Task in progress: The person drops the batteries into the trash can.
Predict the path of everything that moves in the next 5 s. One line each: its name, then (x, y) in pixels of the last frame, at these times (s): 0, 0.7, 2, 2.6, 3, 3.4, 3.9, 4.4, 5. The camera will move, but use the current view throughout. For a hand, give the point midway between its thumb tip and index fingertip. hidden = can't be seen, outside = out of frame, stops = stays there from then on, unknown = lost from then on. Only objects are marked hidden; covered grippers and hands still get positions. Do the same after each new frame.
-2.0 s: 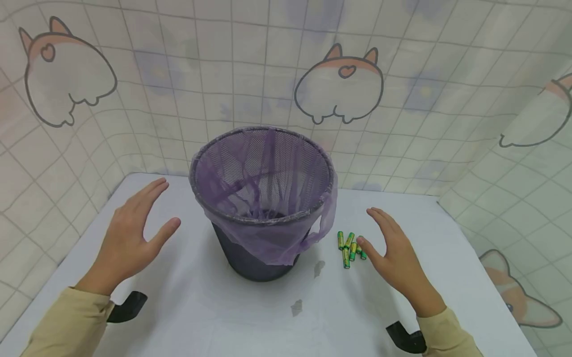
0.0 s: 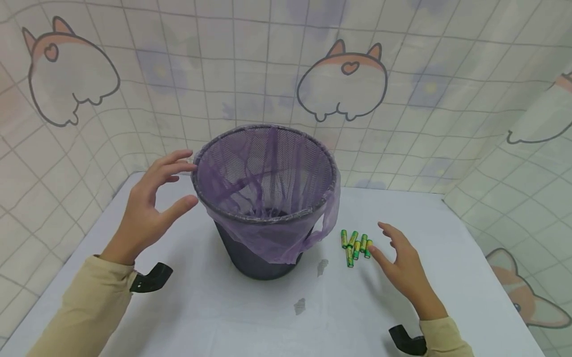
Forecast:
green and yellow battery: (368, 249) (368, 249) (368, 249) (368, 248) (368, 248) (368, 246) (371, 240) (373, 236) (375, 233)
right hand: (369, 234) (367, 239) (367, 245) (365, 246) (365, 246) (366, 243) (367, 239) (369, 236) (371, 232)

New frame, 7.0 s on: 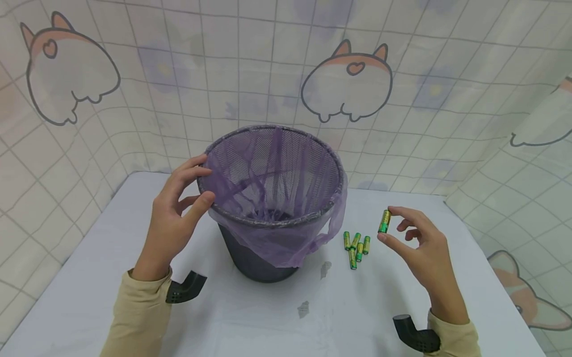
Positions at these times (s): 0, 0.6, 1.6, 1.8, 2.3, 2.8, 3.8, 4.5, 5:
green and yellow battery: (384, 221) (384, 219) (379, 210) (377, 207) (372, 203) (366, 197) (350, 183) (340, 178) (333, 176)
right hand: (380, 219) (379, 218) (374, 211) (372, 209) (367, 203) (362, 197) (346, 186) (336, 181) (329, 179)

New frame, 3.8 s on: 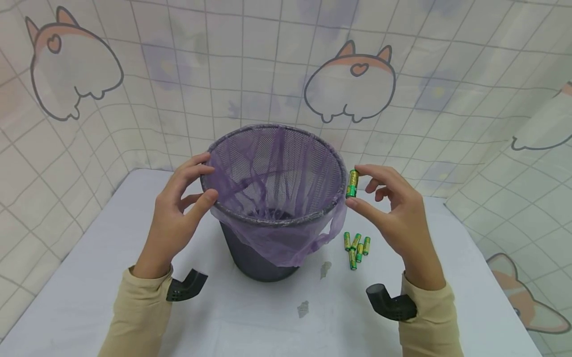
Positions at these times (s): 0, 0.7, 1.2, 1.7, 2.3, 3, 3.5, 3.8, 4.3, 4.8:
green and yellow battery: (353, 183) (342, 178) (335, 176) (329, 176) hidden hidden hidden hidden hidden hidden
right hand: (349, 186) (339, 181) (332, 179) (326, 178) (330, 179) (341, 182) (346, 185) (349, 188) (351, 192) (354, 196)

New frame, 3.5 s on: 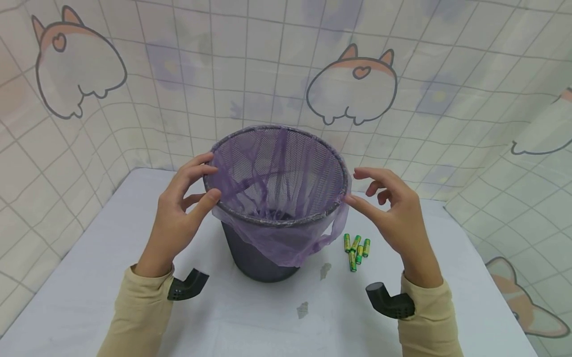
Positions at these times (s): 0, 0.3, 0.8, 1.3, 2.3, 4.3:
right hand: (348, 187) (351, 190) (353, 193) (356, 197) (362, 205) (371, 217)

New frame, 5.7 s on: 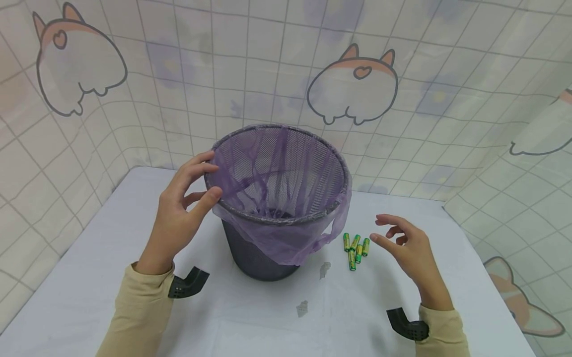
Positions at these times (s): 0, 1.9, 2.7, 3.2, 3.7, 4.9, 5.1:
right hand: (369, 225) (368, 235) (365, 240) stops

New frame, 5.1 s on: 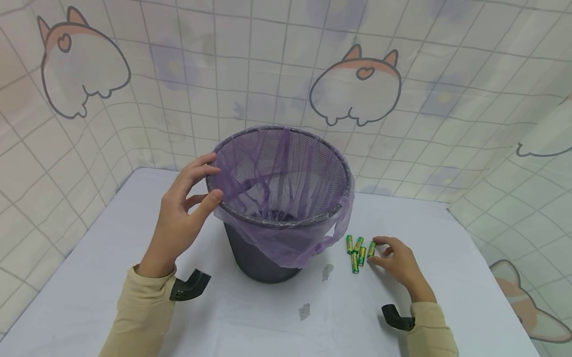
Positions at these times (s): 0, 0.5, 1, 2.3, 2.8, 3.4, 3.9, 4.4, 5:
green and yellow battery: (372, 250) (373, 245) (374, 240) (375, 233) (372, 232) (372, 220) (368, 214) (359, 202) (352, 191)
right hand: (367, 246) (369, 242) (370, 238) (371, 233) (369, 232) (369, 220) (365, 213) (358, 203) (350, 194)

